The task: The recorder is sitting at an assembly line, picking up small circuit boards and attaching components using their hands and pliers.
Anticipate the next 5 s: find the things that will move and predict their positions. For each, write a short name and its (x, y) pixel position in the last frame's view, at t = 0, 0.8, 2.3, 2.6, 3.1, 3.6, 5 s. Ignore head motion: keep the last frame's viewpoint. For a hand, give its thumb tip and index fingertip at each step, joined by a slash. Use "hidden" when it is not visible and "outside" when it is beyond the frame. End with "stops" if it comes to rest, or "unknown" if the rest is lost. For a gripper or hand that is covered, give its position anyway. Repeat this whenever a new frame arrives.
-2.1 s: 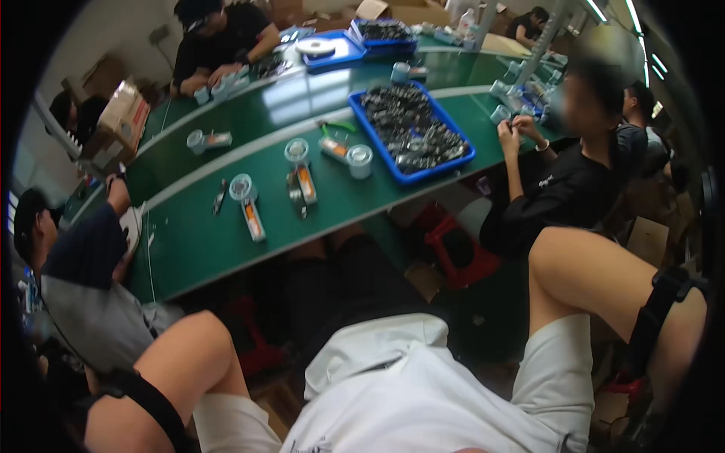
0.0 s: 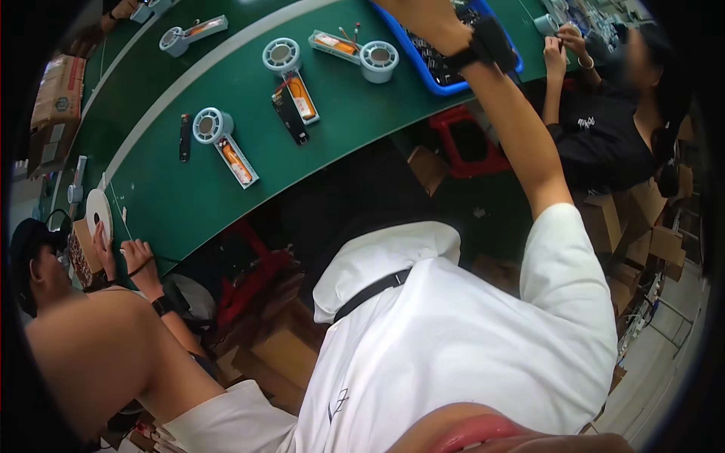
green-handled pliers: hidden (511, 69) (480, 2) stops
light blue handheld fan with orange battery: (224, 146) (224, 146) (218, 165) (215, 156) (232, 148) (232, 149) (225, 154)
narrow black circuit board: (290, 117) (290, 117) (290, 117) (290, 117) (290, 117) (290, 117) (267, 117)
right hand: outside (521, 56)/(525, 49) outside (403, 33)/(373, 25) (390, 130)/(378, 104) (298, 104)/(279, 85) (274, 80)/(274, 71)

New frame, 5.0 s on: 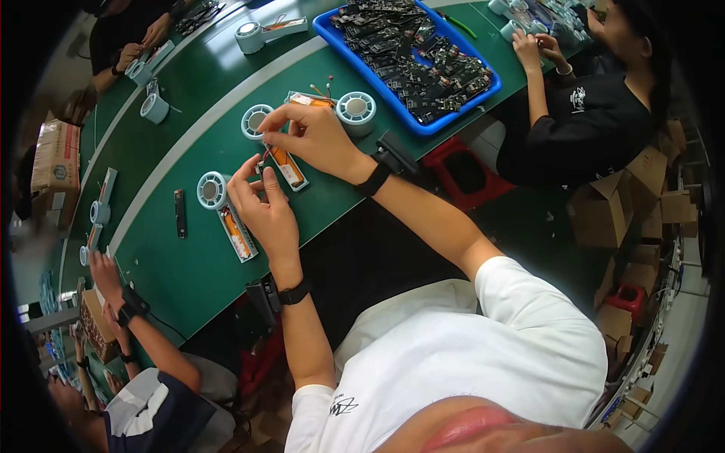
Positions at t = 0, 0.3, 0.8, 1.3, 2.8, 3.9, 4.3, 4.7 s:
narrow black circuit board: (264, 176) (267, 167) (253, 173) (239, 187) hidden (261, 188) stops
left hand: (268, 166)/(259, 157) (267, 164)/(257, 158) (257, 169)/(243, 164) (250, 184)/(242, 178) (250, 180)/(246, 173) (264, 174)/(261, 166) (267, 179)/(262, 171) (269, 182)/(266, 175)
right hand: (266, 138)/(265, 128) (273, 144)/(268, 133) (263, 159)/(259, 153) (262, 176)/(266, 172) (261, 174)/(269, 167) (271, 162)/(270, 154) (273, 163)/(272, 157) (274, 166)/(274, 162)

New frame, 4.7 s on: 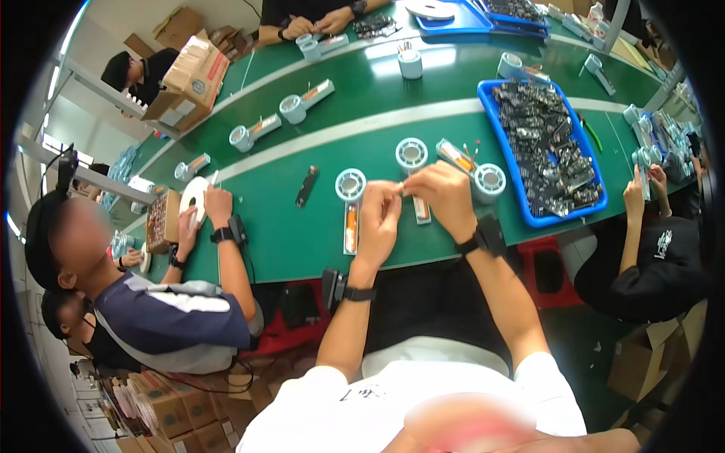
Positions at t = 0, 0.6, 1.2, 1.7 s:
right hand: (407, 188)/(409, 185) (403, 183)/(402, 177) (406, 178)/(403, 170) (577, 98)/(580, 88)

